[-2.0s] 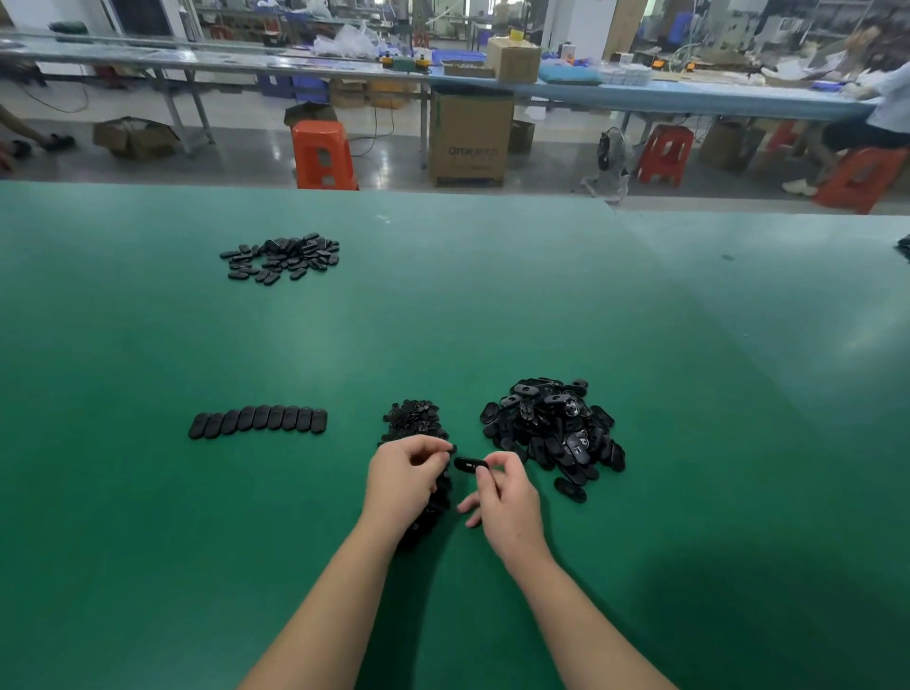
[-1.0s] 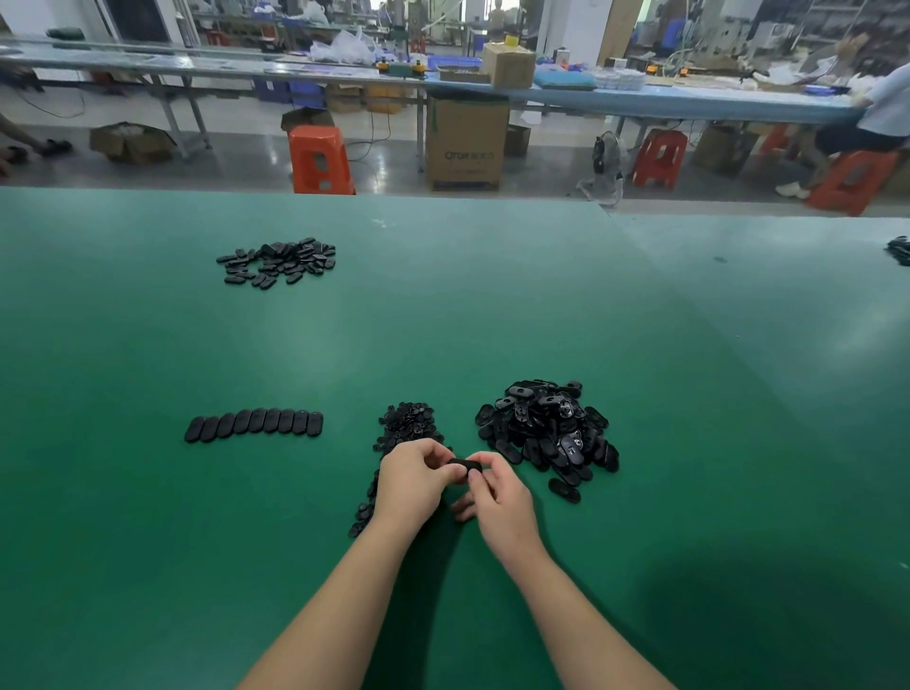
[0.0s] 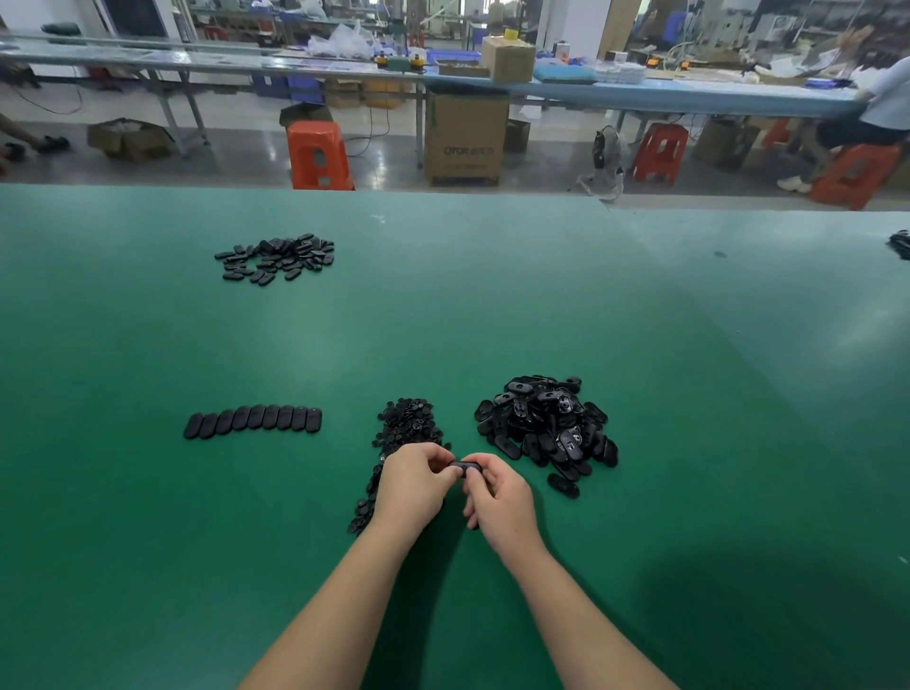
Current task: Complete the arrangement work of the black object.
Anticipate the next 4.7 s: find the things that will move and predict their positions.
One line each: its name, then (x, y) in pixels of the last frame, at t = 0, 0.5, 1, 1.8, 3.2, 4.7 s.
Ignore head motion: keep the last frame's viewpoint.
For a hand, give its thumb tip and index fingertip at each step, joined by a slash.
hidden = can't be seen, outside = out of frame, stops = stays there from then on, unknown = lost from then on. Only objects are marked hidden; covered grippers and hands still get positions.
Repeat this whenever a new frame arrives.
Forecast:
black oval plastic shell: (466, 465) (468, 466) (466, 467) (466, 466) (473, 465) (334, 446)
left hand: (457, 467)/(456, 463) (457, 467)/(453, 462) (454, 464)/(455, 468) (453, 460)/(455, 466) (459, 467)/(463, 467) (337, 453)/(326, 444)

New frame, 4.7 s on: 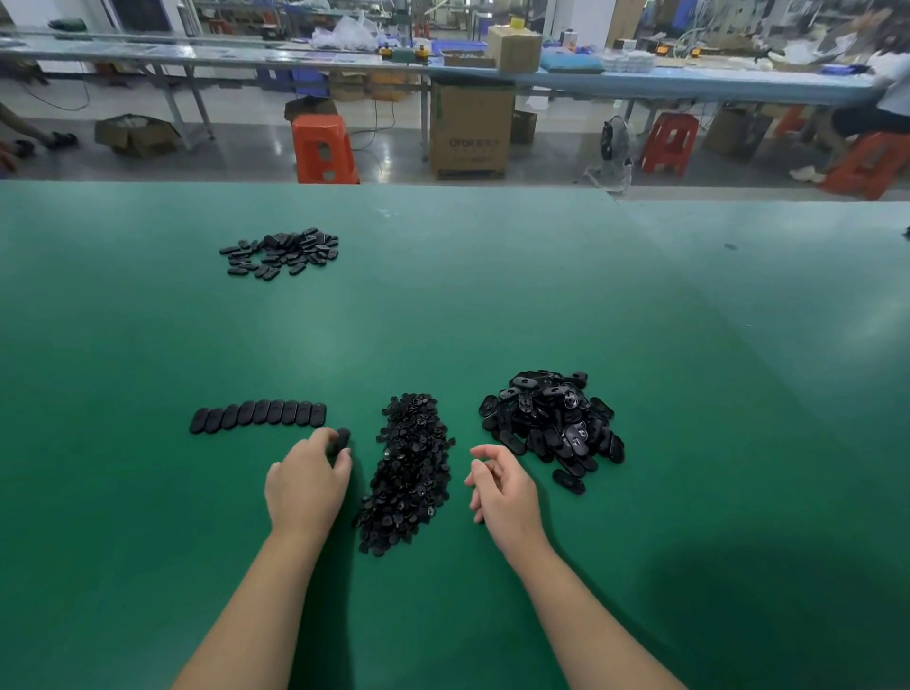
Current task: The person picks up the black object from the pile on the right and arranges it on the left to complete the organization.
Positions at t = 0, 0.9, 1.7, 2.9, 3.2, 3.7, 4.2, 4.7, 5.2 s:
black oval plastic shell: (338, 441) (329, 416) stops
black oval plastic shell: hidden hidden hidden (505, 440) (485, 438) (475, 456) (478, 455) (473, 460) (469, 459)
small black plastic button: hidden hidden hidden hidden hidden (349, 446) (408, 428) (438, 441) (451, 455)
left hand: (342, 448)/(331, 439) (345, 439)/(346, 433) (365, 462)/(362, 467) (345, 454)/(350, 449) (343, 455)/(348, 448) (341, 455)/(348, 443) (403, 434)/(404, 428) (438, 452)/(435, 444) (448, 464)/(446, 460)
right hand: (476, 464)/(468, 459) (474, 468)/(465, 465) (473, 470)/(462, 469) (504, 448)/(509, 431) (482, 443)/(478, 442) (481, 467)/(476, 454) (474, 461)/(474, 450) (469, 467)/(478, 459) (477, 468)/(471, 461)

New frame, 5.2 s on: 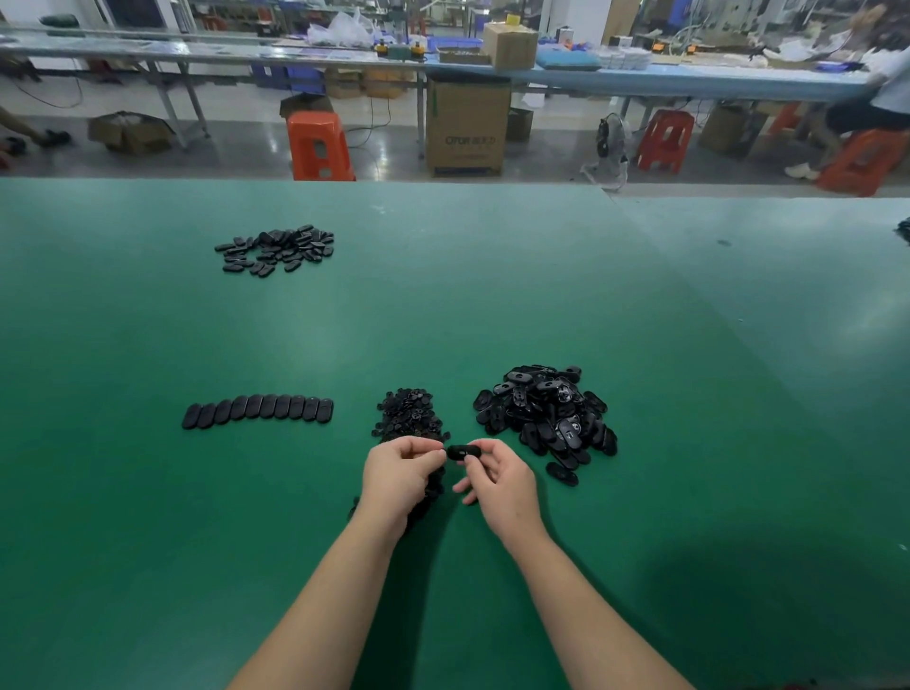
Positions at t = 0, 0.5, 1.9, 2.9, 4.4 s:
black oval plastic shell: (464, 452) (470, 451) (473, 449) (478, 450) (342, 435)
left hand: (442, 457)/(440, 453) (460, 451)/(462, 451) (463, 450)/(465, 450) (460, 449)/(462, 451) (330, 455)/(336, 441)

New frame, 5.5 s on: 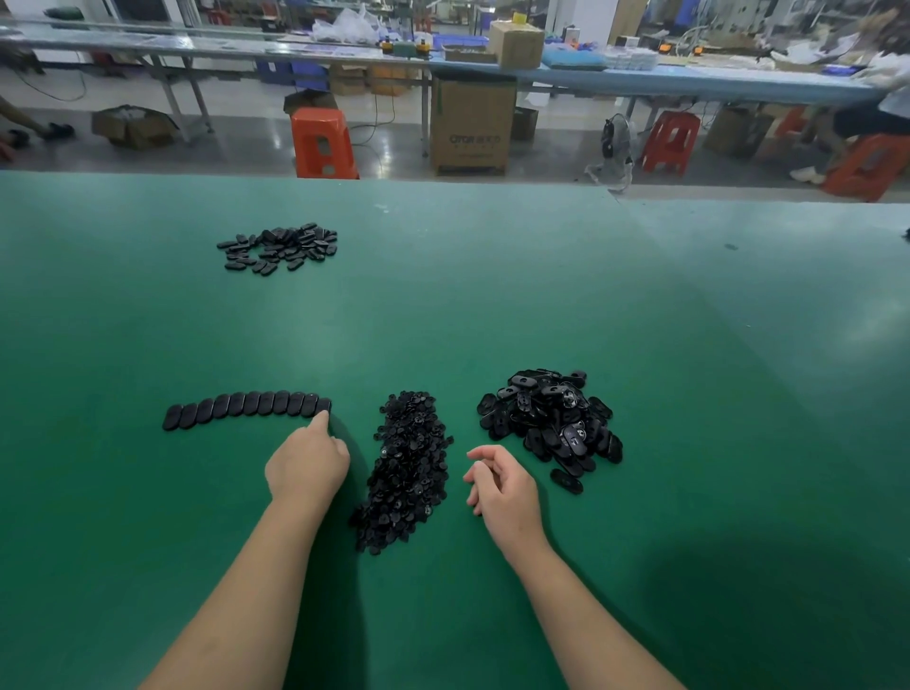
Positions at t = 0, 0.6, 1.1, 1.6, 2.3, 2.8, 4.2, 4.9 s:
black oval plastic shell: (566, 481) (566, 481) (566, 481) (543, 484) (512, 488) (482, 455) (479, 470) (471, 464)
left hand: (323, 437)/(319, 407) (368, 437)/(374, 431) (357, 449)/(360, 451) (352, 449)/(356, 455) (356, 446)/(353, 457) (354, 445)/(353, 449) (339, 445)/(344, 436) (340, 447)/(351, 438)
right hand: (480, 468)/(466, 463) (478, 467)/(466, 464) (475, 468)/(463, 467) (540, 468)/(533, 464) (516, 489)/(518, 487) (487, 463)/(478, 456) (473, 474)/(474, 459) (489, 461)/(488, 458)

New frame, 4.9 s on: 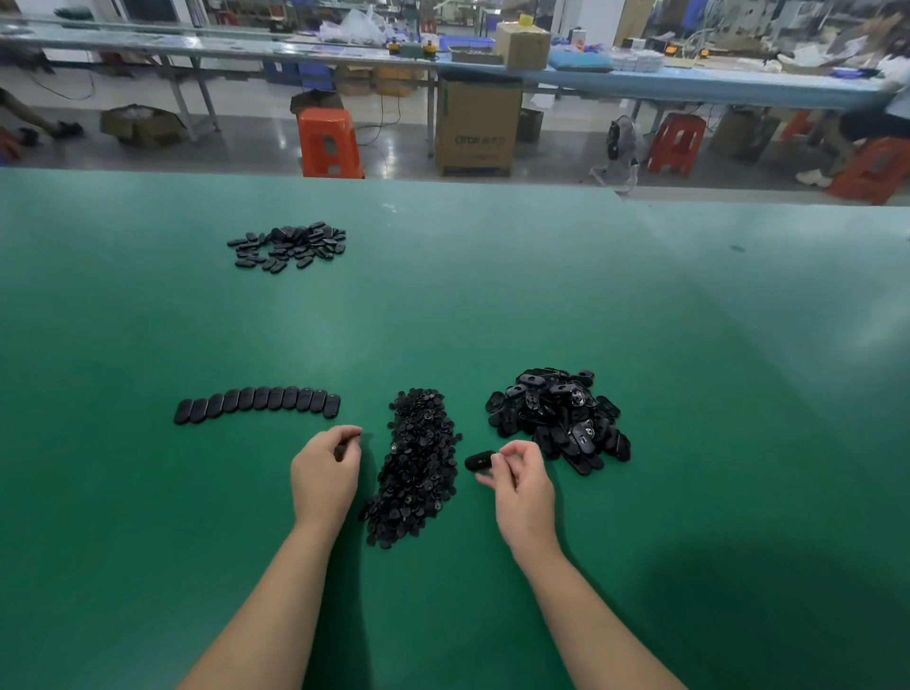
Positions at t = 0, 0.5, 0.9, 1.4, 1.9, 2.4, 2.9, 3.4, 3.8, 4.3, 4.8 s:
black oval plastic shell: (481, 461) (479, 456) (489, 453) (486, 450) (491, 451) (491, 451) (492, 452) (377, 413) (350, 428) (347, 410) (347, 403)
small black plastic button: (361, 432) (459, 437) hidden hidden hidden hidden hidden hidden hidden hidden hidden
left hand: (351, 442)/(361, 434) (443, 447)/(455, 437) (473, 454)/(481, 454) (480, 447)/(475, 432) (481, 451)/(487, 451) (479, 453)/(482, 454) (478, 454)/(488, 447) (376, 417)/(368, 419) (356, 434)/(338, 426) (362, 435)/(345, 409) (363, 427)/(342, 405)
right hand: (499, 458)/(497, 455) (499, 456)/(491, 455) (498, 455)/(493, 458) (501, 457)/(495, 456) (494, 459)/(480, 450) (496, 458)/(483, 449) (494, 455)/(488, 451) (495, 452)/(487, 449) (492, 451)/(482, 455) (491, 456)/(480, 461) (490, 456)/(479, 463)

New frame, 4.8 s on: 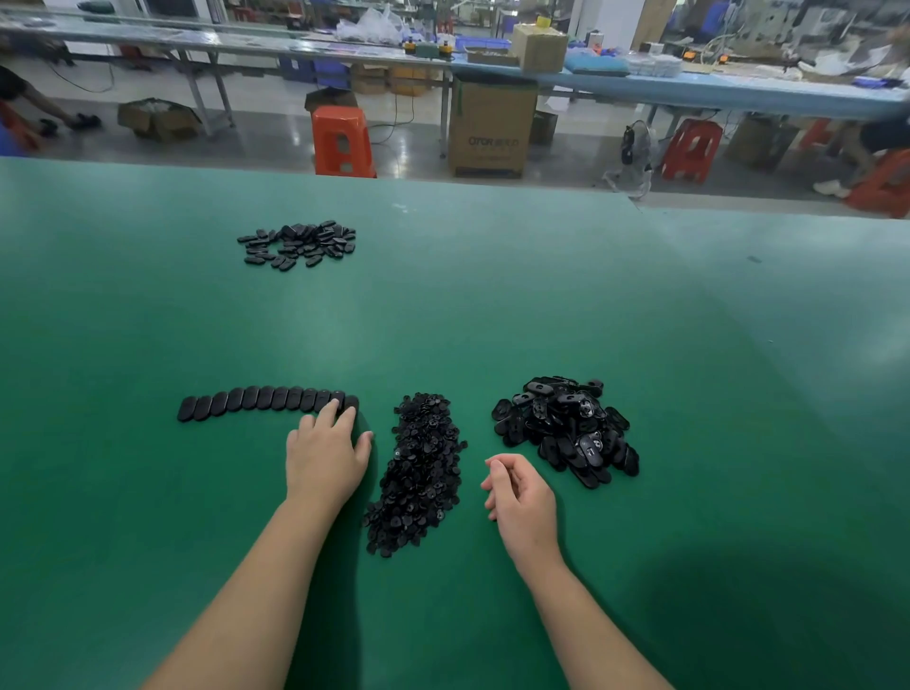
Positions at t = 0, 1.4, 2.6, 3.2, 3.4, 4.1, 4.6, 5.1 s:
black oval plastic shell: hidden hidden (505, 461) (475, 474) (480, 468) stops
left hand: (366, 430)/(346, 407) (365, 443)/(372, 441) (366, 442)/(373, 441) (394, 443)/(380, 443) (394, 442)/(380, 444) (397, 447)/(392, 446) (374, 445)/(379, 449) (380, 462)/(379, 460)
right hand: (495, 466)/(484, 473) (484, 454)/(488, 428) (519, 457)/(508, 436) (489, 469)/(468, 463) (482, 473)/(477, 450) (490, 464)/(486, 462) stops

